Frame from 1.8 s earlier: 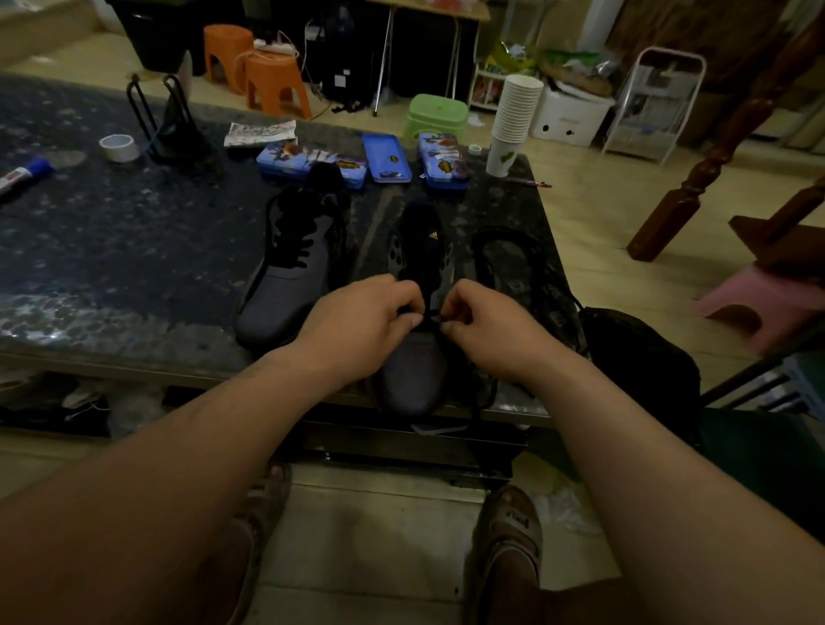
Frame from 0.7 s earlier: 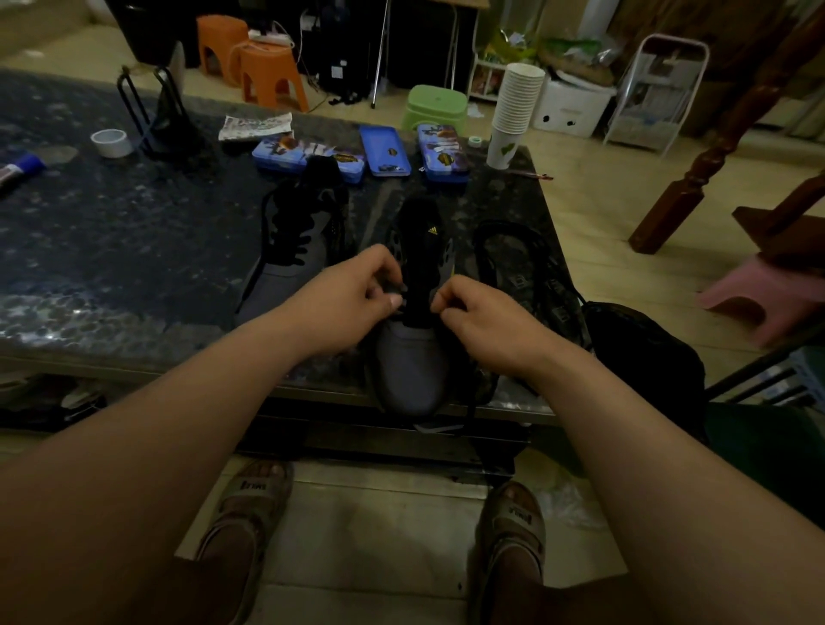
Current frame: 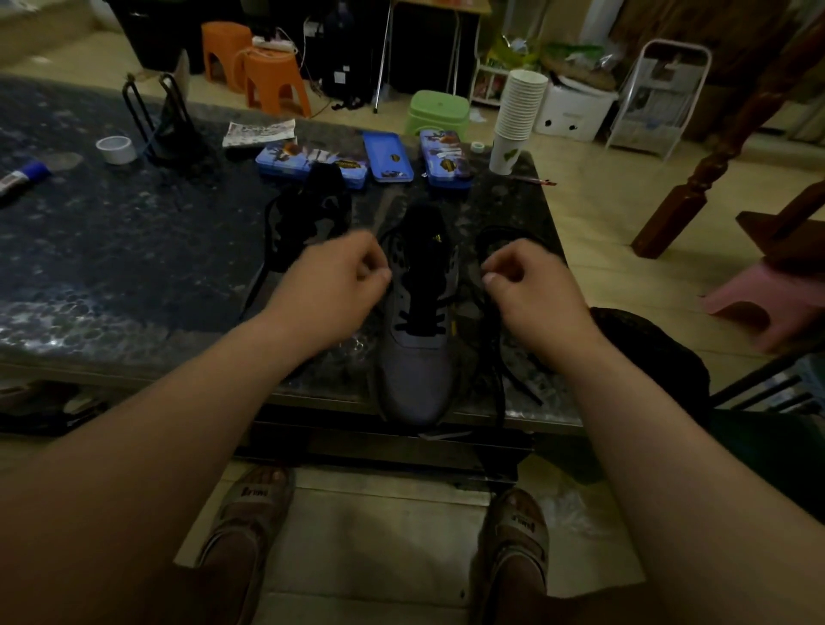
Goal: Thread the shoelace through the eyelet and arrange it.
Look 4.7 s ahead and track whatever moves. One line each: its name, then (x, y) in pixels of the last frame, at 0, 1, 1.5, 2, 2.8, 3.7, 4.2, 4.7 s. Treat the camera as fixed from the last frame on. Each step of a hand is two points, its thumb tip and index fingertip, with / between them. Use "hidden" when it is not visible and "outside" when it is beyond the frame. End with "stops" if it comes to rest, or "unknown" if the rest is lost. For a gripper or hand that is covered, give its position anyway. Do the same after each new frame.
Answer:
black shoelace: (423, 307) (403, 320) (402, 322) (418, 310) (429, 308) (431, 319) (426, 316) (416, 319)
left hand: (387, 276)/(383, 274) (406, 344)/(398, 316) (406, 342)/(402, 322) (406, 306)/(403, 306) (402, 320)/(379, 329) (416, 308)/(385, 283) (414, 308)/(389, 317) (406, 304)/(385, 319)
right hand: (484, 277)/(482, 267) (408, 307)/(416, 310) (401, 321)/(419, 340) (429, 306)/(427, 323) (439, 306)/(452, 334) (438, 327)/(445, 331) (431, 317)/(446, 334) (436, 311)/(452, 333)

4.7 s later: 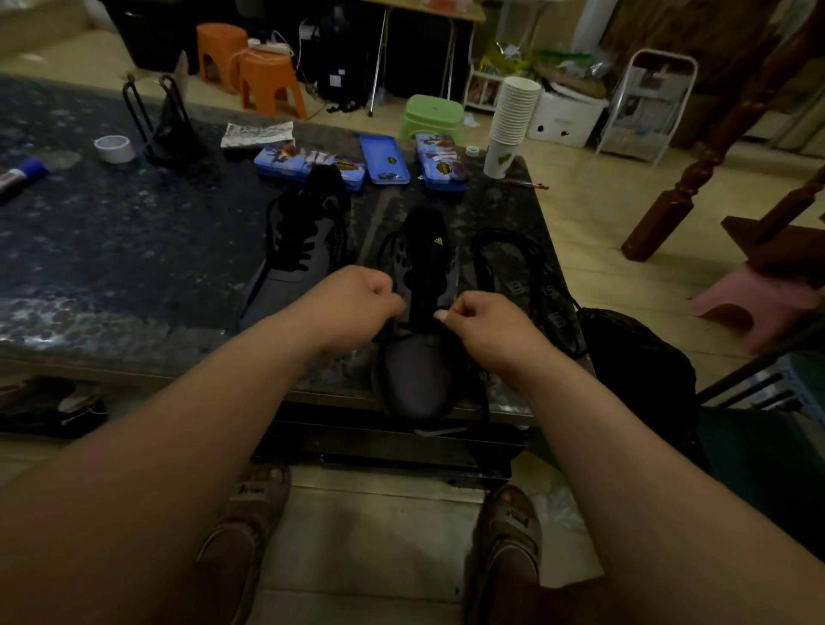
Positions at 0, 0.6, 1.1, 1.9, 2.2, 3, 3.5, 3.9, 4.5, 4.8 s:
black shoelace: (415, 316) (441, 323) (402, 322) (452, 329) (424, 322) (435, 327) (451, 344) (434, 327) (501, 325) (475, 340)
left hand: (405, 302)/(385, 316) (410, 305)/(386, 316) (374, 325)/(353, 330) (411, 308)/(382, 316) (408, 304)/(381, 327) (412, 312)/(383, 309) (409, 311)/(382, 319) (409, 308)/(385, 325) stops
right hand: (434, 309)/(449, 330) (455, 343)/(469, 350) (451, 311)/(448, 328) (470, 338)/(482, 361) (432, 314)/(445, 347) (448, 321)/(466, 346) (474, 344)/(483, 377) (444, 326)/(460, 348) (546, 296)/(575, 326) (475, 293)/(492, 315)

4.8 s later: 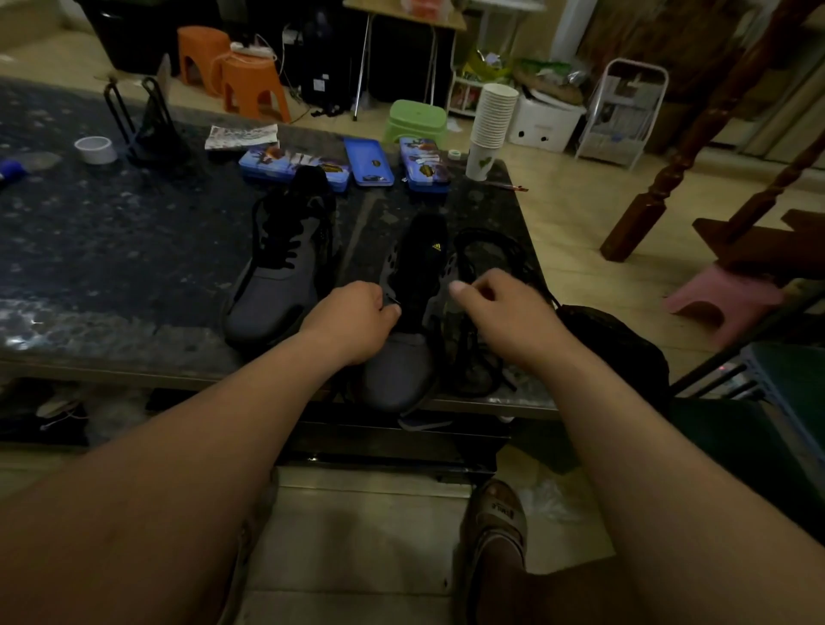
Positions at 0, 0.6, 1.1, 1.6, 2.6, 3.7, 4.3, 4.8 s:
black shoelace: (458, 332) (401, 327) (425, 309) (413, 319) (388, 315) (455, 340) (427, 337) (378, 349)
left hand: (397, 304)/(373, 322) (339, 215)/(336, 239) (382, 286)/(372, 301) (402, 316)/(403, 306) (365, 311)/(369, 318) (405, 321)/(377, 329) (406, 330)/(376, 338) (395, 340)/(392, 347)
right hand: (457, 287)/(473, 309) (463, 278)/(487, 291) (469, 266)/(465, 277) (420, 327)/(410, 315) (426, 319)/(441, 356) (440, 351)/(462, 359) (424, 330)/(439, 353) (433, 313)/(452, 346)

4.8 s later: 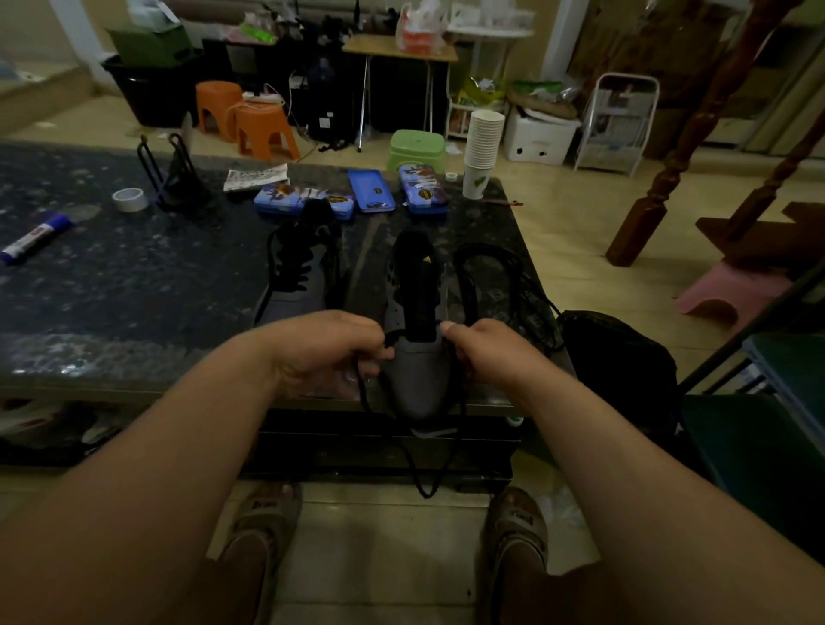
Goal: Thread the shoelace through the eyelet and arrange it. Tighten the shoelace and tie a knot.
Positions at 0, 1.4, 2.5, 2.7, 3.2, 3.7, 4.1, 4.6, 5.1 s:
gray sneaker with yellow stripes: (418, 329) (412, 347) (412, 347) (412, 347) (412, 347) (412, 347) (389, 302) (390, 234) (391, 227)
gray sneaker with yellow stripes: (299, 273) (299, 273) (299, 273) (299, 273) (299, 273) (299, 273) (255, 272) (286, 263) (305, 292)
black shoelace: (380, 354) (405, 336) (413, 318) (352, 303) (184, 284) (215, 273) (204, 286) stops
left hand: (396, 347)/(394, 353) (379, 326)/(381, 344) (405, 299)/(408, 320) (353, 233)/(358, 246) (231, 265)/(257, 296) (219, 283)/(198, 283) (317, 323)/(268, 273) (329, 322)/(274, 267) (363, 358)/(295, 299)
right hand: (430, 321)/(451, 351) (461, 322)/(453, 334) (404, 286)/(407, 300) (363, 233)/(353, 253) (218, 205)/(200, 207) (290, 236)/(288, 238) (366, 352)/(383, 311) (367, 286)/(388, 253) (336, 320)/(355, 295)

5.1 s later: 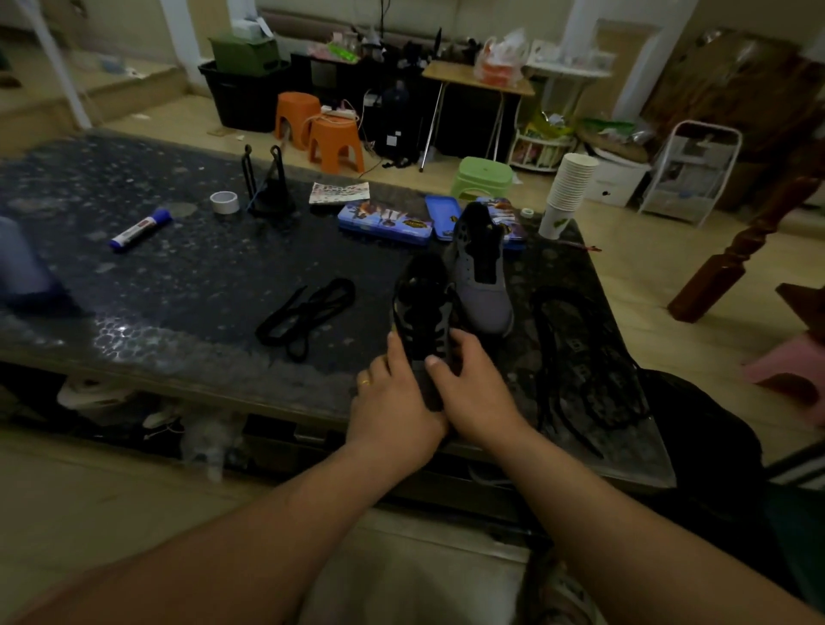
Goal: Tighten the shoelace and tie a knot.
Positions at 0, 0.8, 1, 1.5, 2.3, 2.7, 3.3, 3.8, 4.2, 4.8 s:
gray sneaker with yellow stripes: (421, 332) (435, 349) (435, 349) (435, 349) (435, 349) (438, 356) (439, 354) (437, 357) (435, 369) (431, 378)
black shoelace: (424, 322) (429, 332) (438, 317) (430, 313) (448, 319) (444, 321) (421, 323) (433, 327) (445, 331) (460, 323)
left hand: (451, 400)/(388, 328) (410, 268)/(407, 259) (439, 308)/(432, 302) (421, 289)/(422, 296) (357, 269)/(376, 293) (433, 314)/(398, 304) (382, 258)/(359, 257) (432, 352)/(442, 292) (449, 309)/(436, 311) (481, 328)/(458, 334)
right hand: (428, 356)/(444, 331) (463, 320)/(467, 313) (452, 315)/(459, 306) (442, 301)/(441, 296) (525, 300)/(520, 309) (531, 257)/(513, 268) (439, 346)/(467, 357) (437, 344)/(463, 354) (437, 346)/(460, 356) (446, 340)/(461, 355)

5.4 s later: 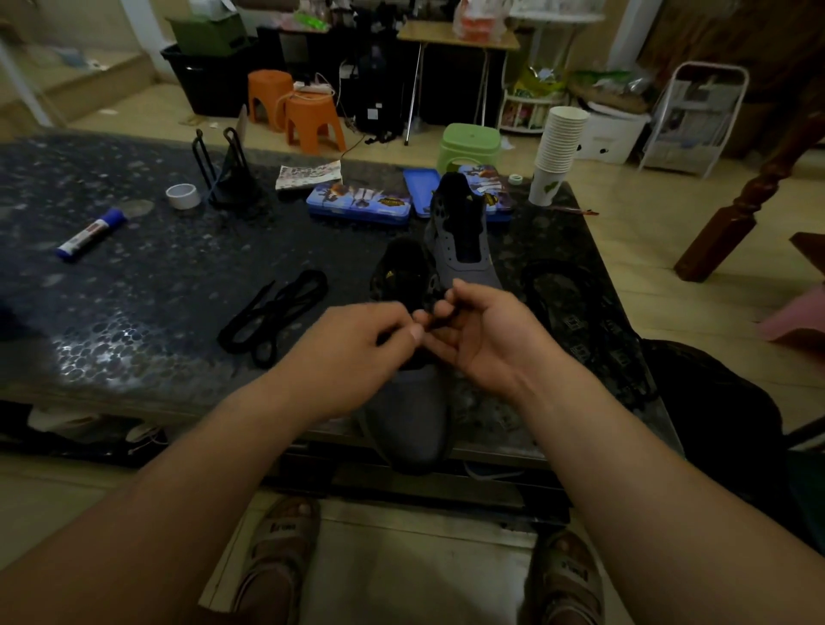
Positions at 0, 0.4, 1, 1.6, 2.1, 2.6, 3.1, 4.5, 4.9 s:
gray sneaker with yellow stripes: (407, 369) (407, 369) (407, 369) (399, 363) (395, 361) (390, 364) (390, 364) (390, 364) (382, 394)
black shoelace: (419, 325) (425, 331) (410, 331) (399, 328) (385, 312) (388, 323) (371, 329) (403, 330) (380, 342)
left hand: (415, 329)/(408, 345) (411, 321)/(412, 325) (399, 292)/(403, 298) (405, 285)/(400, 306) (380, 274)/(390, 294) (381, 268)/(386, 315) (363, 296)/(372, 317) (386, 320)/(396, 329) (403, 299)/(401, 329)
right hand: (446, 286)/(440, 296) (448, 296)/(433, 293) (450, 332)/(439, 341) (405, 345)/(431, 333) (402, 354)/(428, 336) (385, 294)/(392, 310) (395, 338)/(386, 355) (424, 308)/(437, 320) (369, 356)/(375, 365)

